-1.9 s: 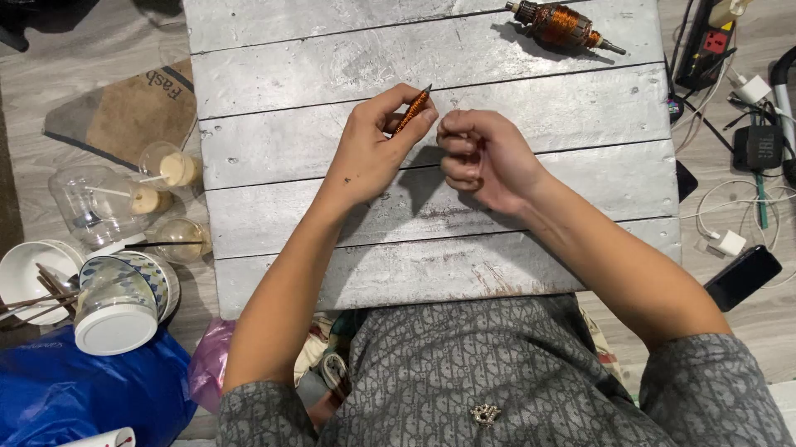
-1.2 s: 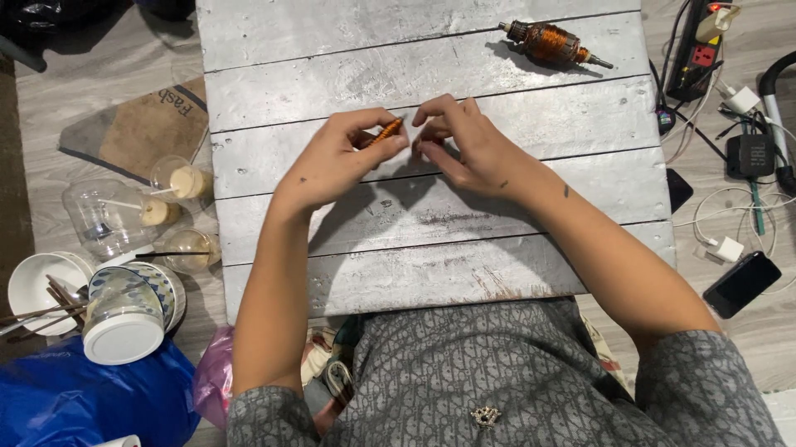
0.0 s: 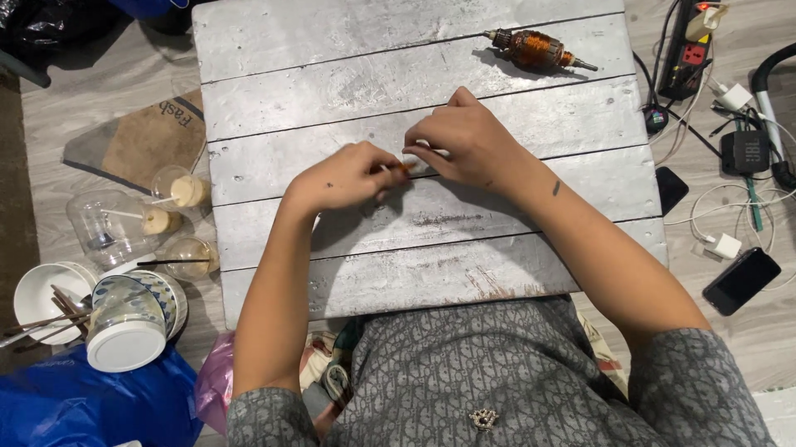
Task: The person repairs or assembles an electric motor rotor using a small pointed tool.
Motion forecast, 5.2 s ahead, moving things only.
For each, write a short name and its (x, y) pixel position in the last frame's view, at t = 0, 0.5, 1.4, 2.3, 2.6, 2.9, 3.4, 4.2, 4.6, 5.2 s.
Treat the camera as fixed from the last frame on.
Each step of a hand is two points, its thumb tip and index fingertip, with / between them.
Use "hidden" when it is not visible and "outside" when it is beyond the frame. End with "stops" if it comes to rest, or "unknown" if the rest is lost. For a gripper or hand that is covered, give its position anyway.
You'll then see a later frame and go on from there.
motor rotor with copper windings: (536, 51) (536, 51) (537, 62) (541, 93) (523, 98) (523, 101) (514, 97) (517, 105) stops
pointed tool wrapped in copper wire: (388, 170) (387, 145) (397, 161) (392, 125) (390, 145) (388, 119) (398, 177) (388, 142) (397, 141) (382, 121)
left hand: (397, 177)/(400, 186) (388, 151)/(390, 154) (405, 165)/(407, 162) (395, 128)/(399, 139) (394, 147)/(393, 152) (395, 119)/(398, 133) (420, 186)/(423, 181) (404, 139)/(416, 123) (412, 143)/(414, 128) (400, 117)/(405, 101)
right hand: (410, 153)/(414, 146) (413, 154)/(417, 151) (416, 133)/(424, 127) (417, 130)/(419, 123) (411, 141)/(420, 132) (421, 130)/(422, 124) (426, 122)/(418, 114) (427, 139)/(426, 133) (422, 130)/(425, 123) (425, 140)/(427, 131)

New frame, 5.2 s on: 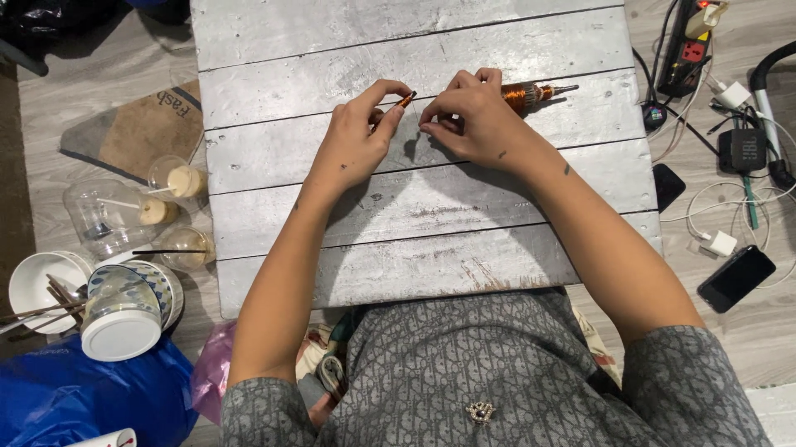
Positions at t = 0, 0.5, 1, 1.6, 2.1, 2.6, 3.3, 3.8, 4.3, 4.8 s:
motor rotor with copper windings: (519, 96) (519, 96) (519, 96) (519, 96) (511, 99) (515, 85) (497, 91) (498, 107) (512, 59) (505, 96)
pointed tool wrapped in copper wire: (383, 114) (406, 146) (399, 125) (402, 113) (411, 109) (414, 119) (409, 139) (341, 97) (356, 134) (266, 115)
left hand: (401, 110)/(406, 94) (415, 145)/(408, 144) (404, 122)/(397, 121) (420, 106)/(410, 110) (420, 110)/(406, 114) (423, 122)/(408, 122) (432, 136)/(424, 133) (356, 72)/(353, 82) (384, 129)/(380, 138) (231, 34)/(253, 65)
right hand: (425, 135)/(427, 126) (432, 131)/(430, 127) (427, 135)/(428, 127) (453, 109)/(443, 93) (516, 126)/(507, 73) (515, 111)/(510, 74) (501, 115)/(493, 71) (507, 131)/(487, 83) (506, 87)/(516, 42) (516, 114)/(500, 71)

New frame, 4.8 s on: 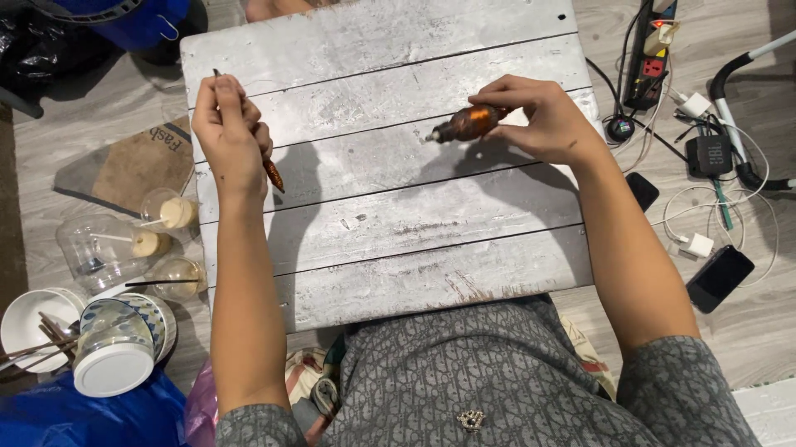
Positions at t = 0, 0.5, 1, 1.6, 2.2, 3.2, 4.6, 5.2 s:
motor rotor with copper windings: (475, 122) (501, 81) (527, 61) (528, 65) stops
pointed tool wrapped in copper wire: (255, 147) (211, 145) (191, 153) (158, 159) (227, 120) (371, 156) (376, 188) (374, 171)
left hand: (221, 76)/(241, 102) (142, 84)/(172, 95) (118, 92)/(152, 112) (78, 103)/(114, 118) (245, 89)/(252, 94) (377, 162)/(380, 160) (378, 191)/(385, 196) (373, 178)/(378, 190)
right hand: (490, 137)/(472, 98) (508, 100)/(514, 60) (526, 88)/(520, 61) (530, 80)/(542, 51) (525, 76)/(532, 26) (391, 161)/(395, 151) (390, 155)/(395, 146) (391, 163)/(394, 152)

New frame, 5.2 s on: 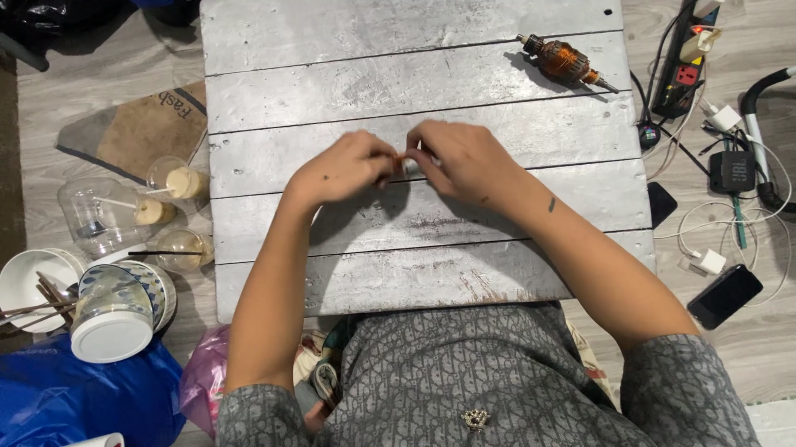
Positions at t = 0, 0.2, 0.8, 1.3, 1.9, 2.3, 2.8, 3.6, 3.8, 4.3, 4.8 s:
motor rotor with copper windings: (563, 62) (563, 62) (563, 62) (563, 62) (550, 105) (550, 135) (554, 175) (549, 164) stops
pointed tool wrapped in copper wire: (391, 160) (380, 144) (389, 152) (390, 140) (386, 154) (377, 144) (375, 146) (385, 165) (393, 147) (396, 167) (399, 165)
left hand: (389, 167)/(393, 179) (381, 145)/(389, 162) (391, 155)/(398, 172) (391, 144)/(395, 161) (385, 157)/(392, 172) (379, 146)/(382, 163) (374, 145)/(374, 164) (385, 156)/(391, 171) (394, 152)/(393, 163) (398, 165)/(399, 175) (400, 162)/(403, 171)
right hand: (411, 153)/(416, 142) (414, 161)/(417, 153) (417, 155)/(418, 147) (417, 160)/(414, 152) (415, 156)/(414, 150) (409, 170)/(409, 163) (404, 165)/(407, 156) (418, 132)/(423, 127) (418, 138)/(422, 131) stops

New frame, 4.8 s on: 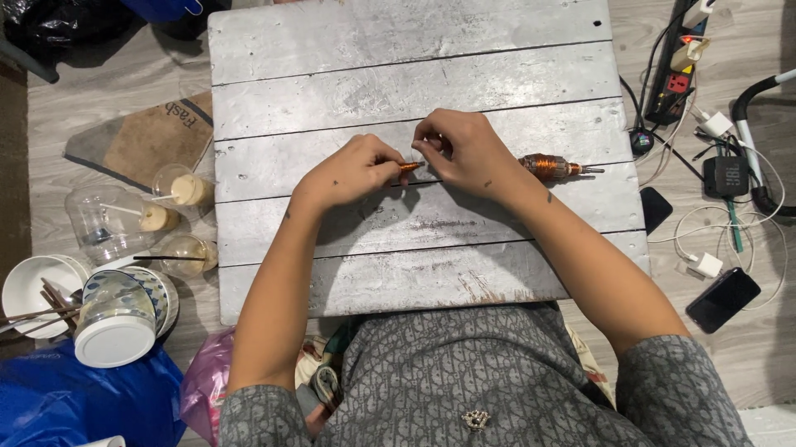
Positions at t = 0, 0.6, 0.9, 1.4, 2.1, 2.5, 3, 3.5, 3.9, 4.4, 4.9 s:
motor rotor with copper windings: (544, 166) (544, 166) (544, 166) (544, 166) (540, 161) (556, 117) (547, 119) (562, 100) (584, 89) (570, 124) (558, 79)
pointed tool wrapped in copper wire: (398, 169) (406, 164) (405, 142) (407, 144) (401, 141) (389, 143) (271, 122) (294, 119) (282, 120) (226, 128) (170, 122)
left hand: (400, 165)/(402, 175) (408, 162)/(412, 169) (408, 140)/(412, 145) (429, 136)/(421, 142) (425, 132)/(416, 138) (412, 141)/(407, 145) (271, 61)/(286, 91) (318, 106)/(317, 128) (307, 112)/(307, 134) (183, 54)/(208, 84) (87, 64)/(131, 87)
right hand: (416, 146)/(422, 138) (427, 149)/(431, 140) (431, 148)/(432, 142) (527, 123)/(524, 99) (549, 177)/(541, 139) (553, 134)/(565, 98) (548, 138)/(554, 99) (561, 116)/(577, 83) (580, 109)/(603, 77) (573, 144)/(567, 107) (564, 102)/(573, 57)

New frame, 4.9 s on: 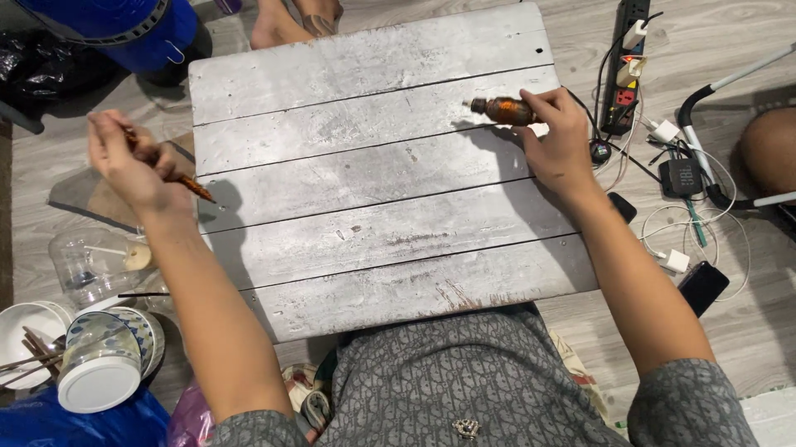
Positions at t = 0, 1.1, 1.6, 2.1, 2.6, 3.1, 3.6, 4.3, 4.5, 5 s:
motor rotor with copper windings: (509, 110) (508, 113) (519, 90) (499, 103) stops
pointed tool wrapped in copper wire: (162, 161) (87, 197) (76, 220) (16, 260) (367, 155) (374, 185) (369, 166) (373, 180) (388, 194) (389, 201)
left hand: (87, 113)/(127, 132) outside/(34, 173) outside/(19, 208) outside/(11, 260) (380, 153)/(374, 156) (390, 189)/(386, 184) (386, 168)/(377, 168) (377, 176)/(380, 179) (396, 203)/(398, 204) (393, 206)/(399, 208)
right hand: (520, 130)/(521, 92) (517, 127)/(516, 94) (522, 113)/(523, 83) (504, 122)/(512, 87) (411, 168)/(405, 126) (406, 170)/(406, 172) (408, 182)/(410, 180) (402, 174)/(404, 171) stops

